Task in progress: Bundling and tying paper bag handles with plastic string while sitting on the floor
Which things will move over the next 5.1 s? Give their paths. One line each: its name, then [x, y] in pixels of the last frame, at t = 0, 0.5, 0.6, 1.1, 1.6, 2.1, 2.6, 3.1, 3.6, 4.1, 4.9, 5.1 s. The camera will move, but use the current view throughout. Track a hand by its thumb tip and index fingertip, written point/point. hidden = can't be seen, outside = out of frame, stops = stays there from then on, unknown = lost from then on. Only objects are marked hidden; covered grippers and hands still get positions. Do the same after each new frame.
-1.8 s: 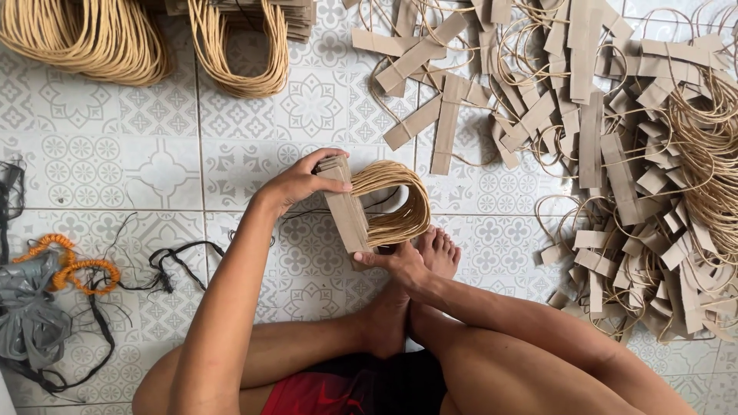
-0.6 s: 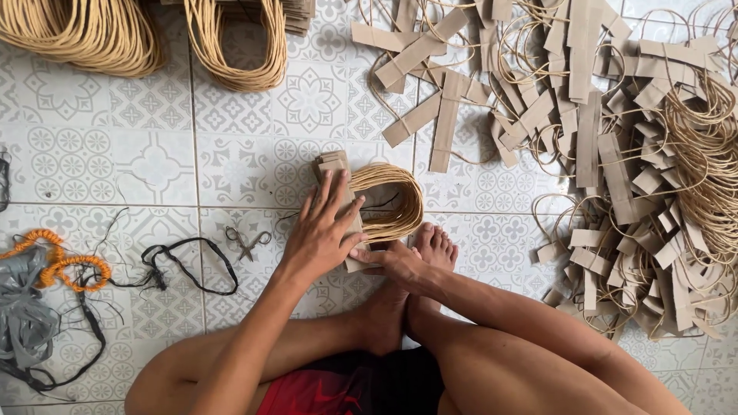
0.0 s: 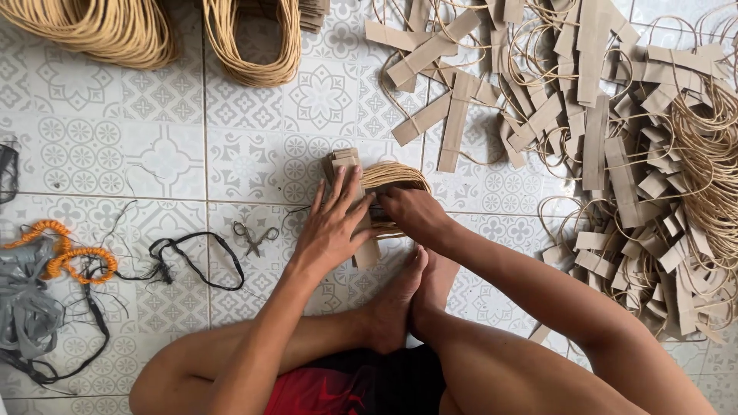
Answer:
short thin black string: [297, 209] hidden hidden hidden hidden [323, 211] [340, 218] [349, 220] [353, 219] [362, 222] [371, 211] [374, 207]
left hand: [379, 232]/[373, 194] [379, 235]/[362, 201] [378, 236]/[361, 203] [379, 231]/[360, 197] [382, 235]/[358, 197] [318, 220]/[306, 207] [333, 229]/[328, 229] [347, 225]/[343, 217] [348, 229]/[336, 212] [355, 224]/[353, 228] [379, 227]/[368, 209] [376, 224]/[365, 210]
right hand: [388, 206]/[384, 203] [390, 205]/[390, 207] [384, 210]/[386, 205] [374, 230]/[368, 222] [366, 222]/[357, 216] [360, 226]/[361, 220] [365, 224]/[365, 222] [361, 221]/[368, 222] [361, 220]/[370, 220] [365, 216]/[368, 214] [374, 219]/[378, 208] [383, 208]/[388, 200]

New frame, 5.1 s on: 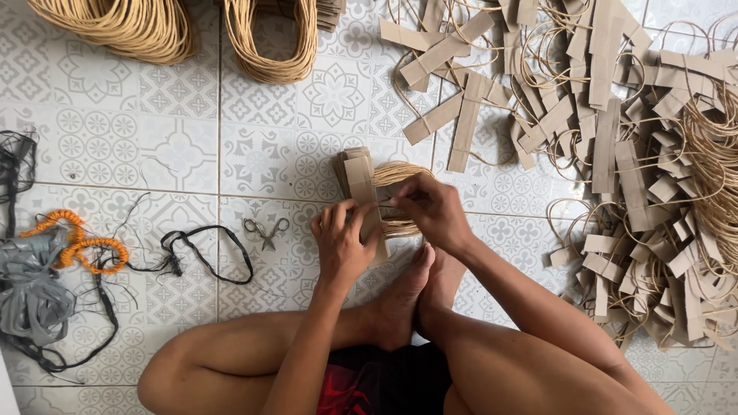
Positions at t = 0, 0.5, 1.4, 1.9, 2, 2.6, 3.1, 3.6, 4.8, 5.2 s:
stack of paper bag handles: [383, 199] [376, 215] [405, 207] [389, 198] [379, 193] [362, 130] stops
short thin black string: [383, 204] [355, 186] [319, 249] [204, 124] stops
left hand: [385, 221]/[374, 207] [350, 254]/[329, 186] [325, 294]/[321, 286] [388, 199]/[357, 201] [381, 206]/[359, 206] [339, 271]/[322, 253] [324, 280]/[312, 272] [211, 266]/[200, 255] [177, 248]/[191, 241] [173, 253]/[181, 240]
right hand: [392, 204]/[398, 197] [385, 192]/[395, 175] [431, 185]/[449, 143] [417, 165]/[408, 136] [399, 156]/[388, 130] [366, 138]/[326, 120] [279, 231]/[264, 223] [281, 266]/[281, 247] [179, 191]/[194, 186] [171, 225]/[158, 211]

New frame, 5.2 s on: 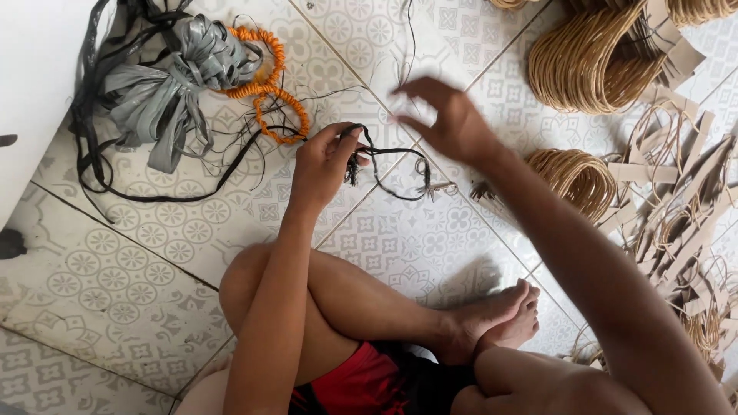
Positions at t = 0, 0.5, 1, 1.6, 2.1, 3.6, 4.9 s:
knotted loop of black plastic string: [390, 167] [382, 156] [369, 147] [384, 121] [393, 106] [463, 104] [455, 42]
small metal scissors: [438, 189] [438, 189] [438, 189] [440, 183] [443, 178] [451, 128] [451, 128]
left hand: [357, 138]/[360, 131] [330, 121]/[343, 137] [322, 133]/[309, 120] [331, 138]/[333, 128] [424, 157]/[419, 127] [336, 102]/[341, 71] outside
right hand: [392, 117]/[396, 94] [438, 151]/[437, 148] [441, 184]/[449, 150] [436, 203]/[433, 178] [437, 201]/[434, 167] [510, 144]/[517, 147] [423, 158]/[416, 134]

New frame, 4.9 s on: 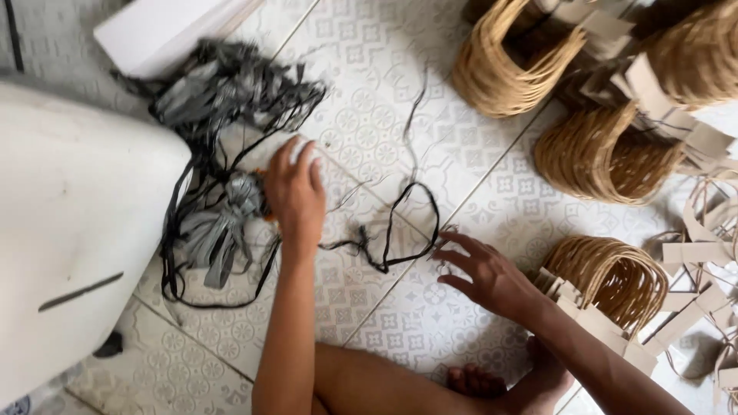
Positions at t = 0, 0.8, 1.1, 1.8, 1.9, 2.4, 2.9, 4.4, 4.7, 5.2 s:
dark gray bundle of plastic string: [231, 90] [294, 141] [327, 170] [330, 156] stops
long black plastic strip: hidden hidden hidden hidden [395, 216] [464, 150] [510, 141] [505, 314] [508, 295] [670, 284]
left hand: [318, 161]/[314, 146] [387, 209]/[392, 198] [427, 254]/[430, 241] [383, 229]/[373, 209] [390, 230]/[383, 210] [386, 227]/[380, 215] [441, 247]/[431, 205] [525, 300]/[524, 275] [500, 293]/[500, 256] [542, 323]/[554, 271]
right hand: [442, 280]/[434, 258] [419, 220]/[413, 200] [402, 215]/[394, 195] [413, 205]/[408, 180] [398, 236]/[391, 207] [477, 133]/[491, 118] [549, 173]/[561, 154] [526, 376]/[505, 308] [547, 320]/[538, 320] [653, 322]/[639, 316]

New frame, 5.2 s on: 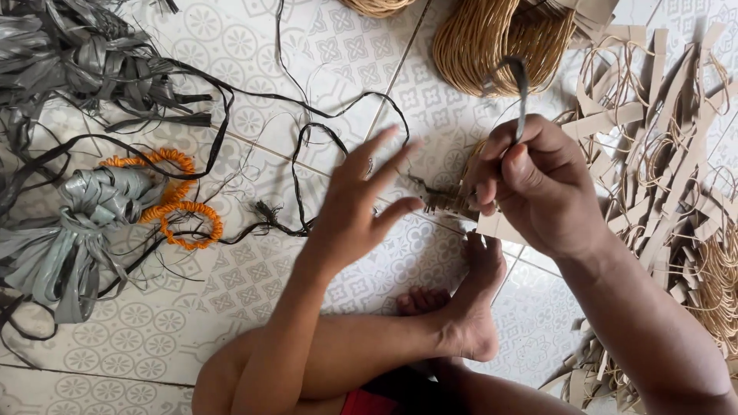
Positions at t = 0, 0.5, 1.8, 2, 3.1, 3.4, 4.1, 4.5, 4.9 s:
long black plastic strip: [519, 110] [432, 126] [145, 135] [220, 174] [286, 169] [316, 166] [287, 156] [327, 131] [334, 210]
left hand: [424, 204]/[419, 142] [296, 157]/[294, 156] [134, 141]/[151, 144] [147, 141]/[149, 140] [274, 176]/[253, 148] [309, 180]/[293, 152] [273, 157]/[266, 124] [323, 174]/[325, 193] [307, 294]/[290, 316]
right hand: [511, 160]/[495, 159] [617, 72]/[598, 73] [400, 20]/[394, 7] [342, 34]/[334, 27] [347, 222]/[357, 188] [321, 187]/[319, 164] [368, 186]/[384, 212] [357, 147]/[351, 138] [418, 82]/[427, 113]

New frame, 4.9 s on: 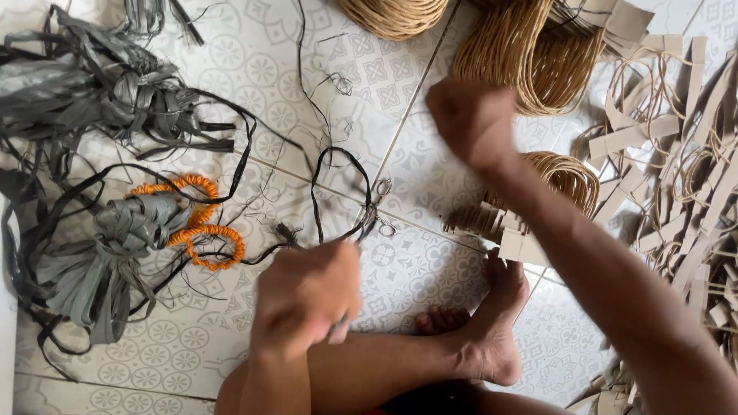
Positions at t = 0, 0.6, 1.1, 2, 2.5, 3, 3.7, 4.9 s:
long black plastic strip: [360, 231] [307, 180] [285, 264] [413, 140] [424, 125] [374, 129] [369, 163] [417, 233]
left hand: [334, 315]/[317, 337] [293, 196]/[303, 181] [238, 228]/[243, 212] [165, 155]/[142, 135] [386, 207]/[390, 192] [398, 214]/[397, 202] [427, 222]/[442, 229] [432, 242]/[411, 220]
right hand: [439, 95]/[448, 125] [397, 44]/[395, 35] [316, 314]/[295, 264] [484, 144]/[464, 155] [489, 119]/[457, 128] [421, 125]/[412, 167] [394, 183]/[377, 206] [435, 234]/[427, 228]

